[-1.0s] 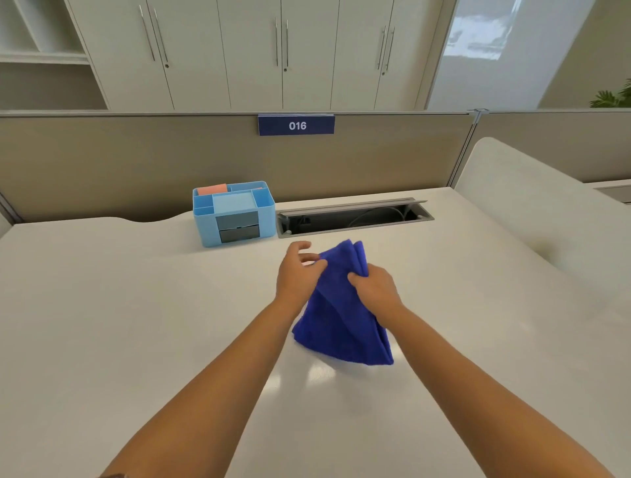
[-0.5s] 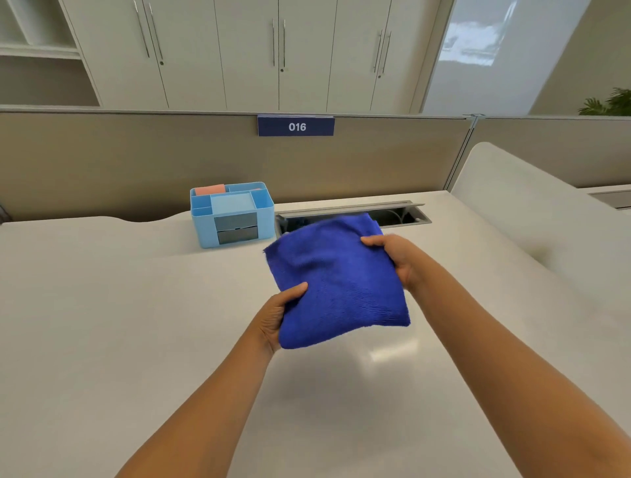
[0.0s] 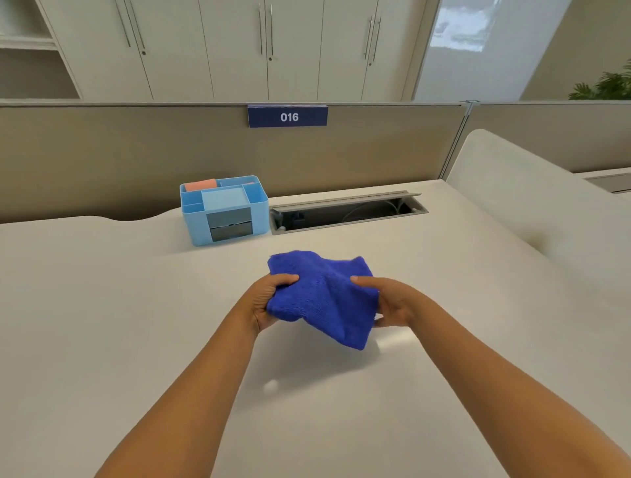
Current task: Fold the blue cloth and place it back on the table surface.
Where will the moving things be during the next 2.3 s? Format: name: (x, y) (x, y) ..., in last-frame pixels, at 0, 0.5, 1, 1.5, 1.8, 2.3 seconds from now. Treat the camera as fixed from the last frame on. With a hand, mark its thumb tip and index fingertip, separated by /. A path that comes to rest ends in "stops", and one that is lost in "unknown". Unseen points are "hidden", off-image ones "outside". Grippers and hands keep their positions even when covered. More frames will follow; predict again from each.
blue cloth: (323, 296) (353, 277) (457, 241) (468, 216) (457, 213) (455, 211)
left hand: (301, 276)/(301, 273) (322, 260)/(318, 256) (437, 233)/(428, 229) (450, 210)/(436, 194) (468, 227)/(454, 212) (467, 229)/(451, 214)
right hand: (349, 283)/(348, 287) (384, 256)/(377, 252) (480, 223)/(468, 222) (493, 198)/(484, 200) (464, 216)/(464, 202) (458, 225)/(461, 209)

